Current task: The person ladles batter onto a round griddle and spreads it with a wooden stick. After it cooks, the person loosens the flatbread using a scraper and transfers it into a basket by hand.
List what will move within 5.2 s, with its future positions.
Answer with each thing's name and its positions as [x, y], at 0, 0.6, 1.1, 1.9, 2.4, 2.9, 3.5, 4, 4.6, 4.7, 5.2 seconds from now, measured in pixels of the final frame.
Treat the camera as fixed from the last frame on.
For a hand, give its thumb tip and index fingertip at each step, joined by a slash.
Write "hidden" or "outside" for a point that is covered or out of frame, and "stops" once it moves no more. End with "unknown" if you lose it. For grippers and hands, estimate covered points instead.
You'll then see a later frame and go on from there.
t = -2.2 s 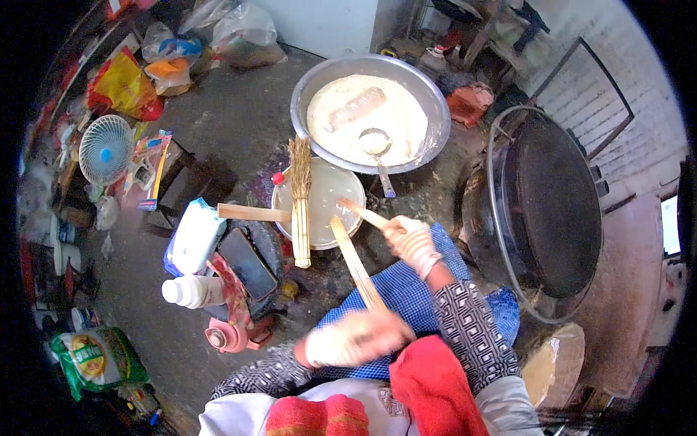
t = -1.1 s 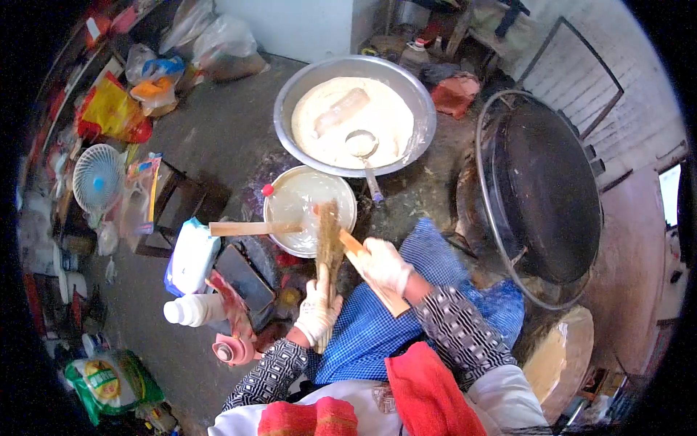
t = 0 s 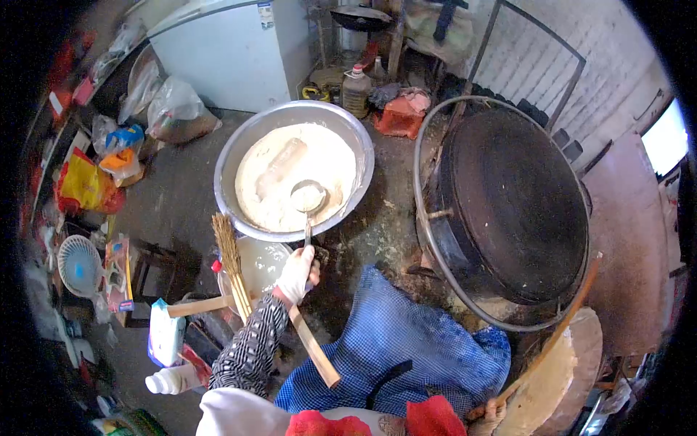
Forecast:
long orange-brown wooden spreading stick: [551, 341] [555, 344] [549, 353] [590, 282] [583, 276] [577, 269] [522, 296] [548, 276] [545, 269] [529, 276] [532, 266]
metal ladle with blue handle: [308, 221] [314, 199] [324, 227] [354, 216] [490, 252] [490, 245] [412, 237] [325, 225] [304, 242] stops
left hand: [313, 243]/[315, 252] [294, 228]/[296, 206] [302, 263]/[309, 260] [370, 316]/[377, 297] [460, 295]/[484, 284] [464, 292]/[486, 283] [398, 273]/[399, 246] [368, 302]/[371, 260] [480, 333]/[490, 311] [479, 332]/[491, 312] [476, 327]/[486, 308]
right hand: [483, 405]/[493, 396] [497, 396]/[495, 394] [500, 394]/[495, 397] [539, 335]/[538, 334] [549, 316]/[546, 320] [542, 311]/[541, 316] [515, 341]/[510, 345] [525, 322]/[522, 325] [535, 325]/[535, 328] [533, 326]/[533, 329] [535, 321]/[537, 325]

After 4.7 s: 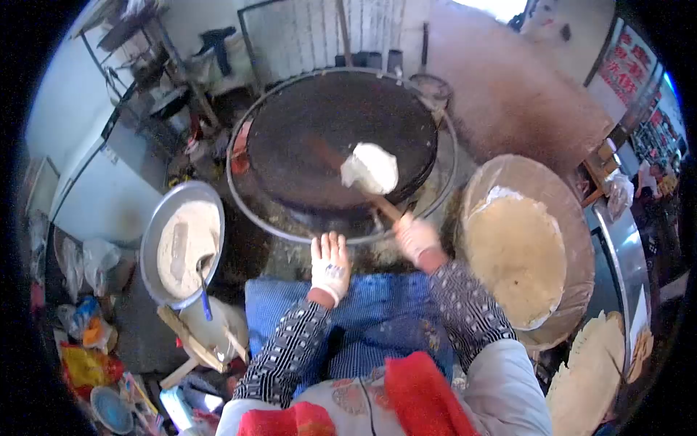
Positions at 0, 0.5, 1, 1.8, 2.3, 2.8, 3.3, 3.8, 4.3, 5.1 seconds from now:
long orange-brown wooden spreading stick: [357, 183] [355, 174] [391, 157] [360, 179] [382, 156] [383, 159] [373, 171] [391, 161] [369, 176] [386, 161]
left hand: [345, 257]/[339, 235] [339, 255]/[336, 235] [337, 253]/[331, 234] [313, 251]/[301, 231] [286, 242]/[276, 225] [324, 257]/[315, 239] [311, 255]/[299, 234] [285, 251]/[270, 228] [321, 260]/[308, 236] [293, 252]/[279, 228]
right hand: [403, 216]/[412, 218] [403, 211]/[414, 211] [423, 201]/[431, 205] [415, 213]/[423, 215] [411, 203]/[420, 203] [419, 203]/[428, 205] [414, 216]/[419, 215] [411, 206]/[417, 207] [411, 214]/[416, 216] [413, 208]/[418, 210]

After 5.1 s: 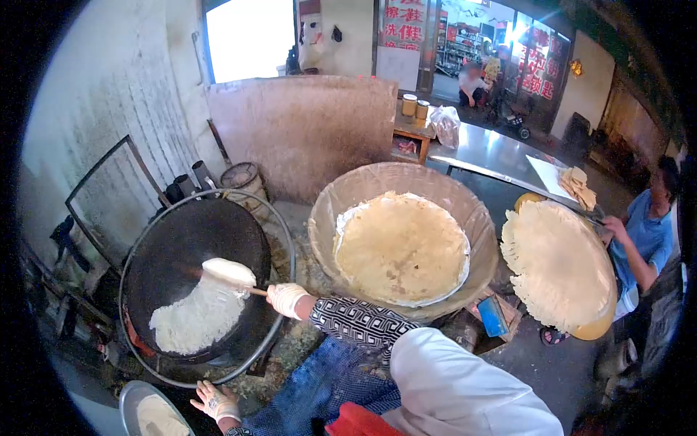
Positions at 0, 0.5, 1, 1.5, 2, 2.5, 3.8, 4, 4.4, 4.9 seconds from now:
long orange-brown wooden spreading stick: [227, 282] [231, 279] [212, 311] [236, 275] [229, 288] [233, 279] [225, 288] [224, 279] [229, 292] [228, 280]
round black rotating griddle with metal ring: [198, 277] [194, 286] [192, 283] [192, 287] [190, 300] [196, 284] [197, 281] [198, 281] [187, 292] [185, 301]
left hand: [227, 394]/[204, 383] [254, 385]/[228, 372] [241, 388]/[217, 377] [226, 387]/[207, 381] [214, 390]/[199, 383] [268, 375]/[243, 362] [245, 389]/[221, 377] [238, 391]/[215, 380] [237, 384]/[222, 375] [242, 387]/[223, 376]
right hand: [272, 300]/[278, 298] [276, 300]/[283, 298] [266, 316]/[273, 311] [271, 287]/[279, 283] [280, 290]/[290, 287] [272, 297]/[280, 296] [270, 295]/[275, 293] [263, 300]/[270, 298] [273, 300]/[279, 301] [272, 295]/[281, 292]

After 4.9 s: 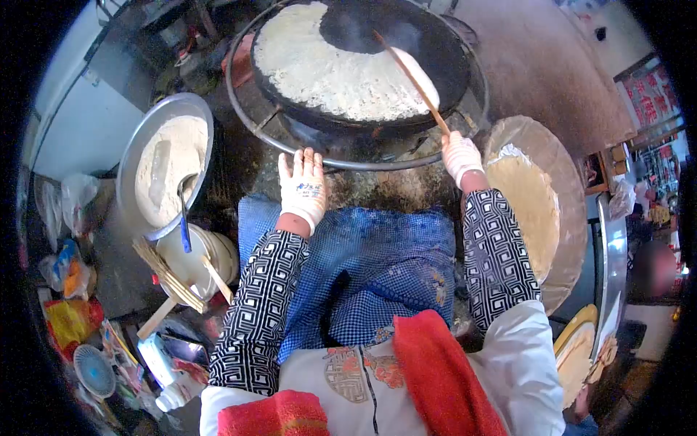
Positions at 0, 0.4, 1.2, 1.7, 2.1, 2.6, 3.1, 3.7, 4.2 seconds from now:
long orange-brown wooden spreading stick: [415, 85] [383, 100] [434, 88] [424, 84] [421, 84] [414, 92] [411, 85] [414, 69] [421, 85]
round black rotating griddle with metal ring: [360, 58] [370, 56] [384, 55] [376, 46] [368, 50] [384, 49] [381, 48] [372, 45] [371, 48]
left hand: [321, 181]/[314, 154] [314, 178]/[303, 151] [285, 170]/[273, 142] [331, 185]/[317, 155] [312, 177]/[300, 149] [290, 163]/[279, 141] [281, 154]/[275, 133] [305, 172]/[293, 145] [287, 163]/[278, 140]
right hand: [442, 139]/[447, 145] [430, 149]/[438, 152] [452, 145]/[452, 149] [446, 134]/[453, 138] [447, 137]/[452, 143] [447, 144]/[448, 146] [442, 136]/[445, 140] [444, 128]/[450, 132] [443, 141]/[450, 147]

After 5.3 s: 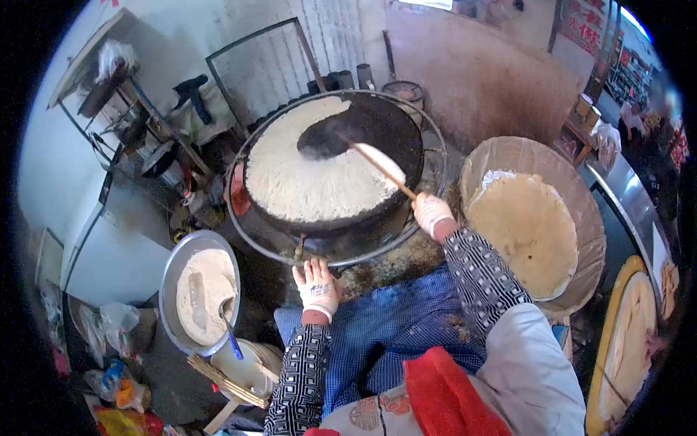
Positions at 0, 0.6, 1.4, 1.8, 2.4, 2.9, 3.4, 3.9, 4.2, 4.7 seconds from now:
long orange-brown wooden spreading stick: [378, 167] [390, 169] [387, 196] [410, 172] [390, 181] [383, 170] [377, 187] [369, 181] [376, 182] [380, 165]
round black rotating griddle with metal ring: [332, 161] [341, 162] [357, 166] [361, 165] [347, 161] [338, 160] [332, 162] [345, 159] [348, 163] [340, 161]
left hand: [333, 281]/[319, 261] [317, 277]/[302, 261] [374, 280]/[359, 263] [382, 285]/[365, 267] [332, 283]/[311, 264] [306, 276]/[288, 261] [343, 274]/[325, 257] [329, 276]/[313, 257] [316, 276]/[303, 260] [295, 272]/[283, 257]
right hand: [414, 205]/[421, 207] [427, 206]/[435, 208] [437, 217]/[444, 218] [449, 204]/[455, 206] [425, 211]/[429, 211] [417, 206]/[423, 207] [418, 211]/[426, 211] [415, 209]/[418, 210] [420, 207]/[422, 208] [413, 203]/[417, 202]

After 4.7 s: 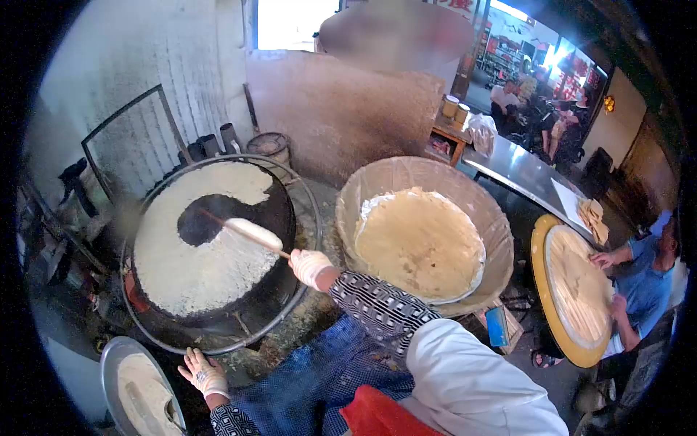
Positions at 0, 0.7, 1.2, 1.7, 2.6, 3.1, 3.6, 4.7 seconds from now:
long orange-brown wooden spreading stick: [251, 237] [234, 258] [243, 240] [265, 251] [244, 266] [252, 248] [248, 291] [236, 289]
round black rotating griddle with metal ring: [213, 241] [198, 250] [196, 252] [198, 262] [196, 261] [208, 255] [213, 247] [203, 246]
left hand: [211, 363]/[195, 351] [259, 358]/[236, 342] [243, 360]/[222, 347] [230, 362]/[210, 351] [251, 355]/[235, 341] [237, 358]/[219, 348] [212, 363]/[201, 354] [241, 362]/[220, 350]
right hand: [293, 264]/[298, 262] [291, 274]/[301, 271] [287, 266]/[297, 265] [301, 275]/[310, 272] [299, 276]/[308, 272] [299, 270]/[308, 269] [320, 306]/[328, 301] [292, 298]/[304, 295]

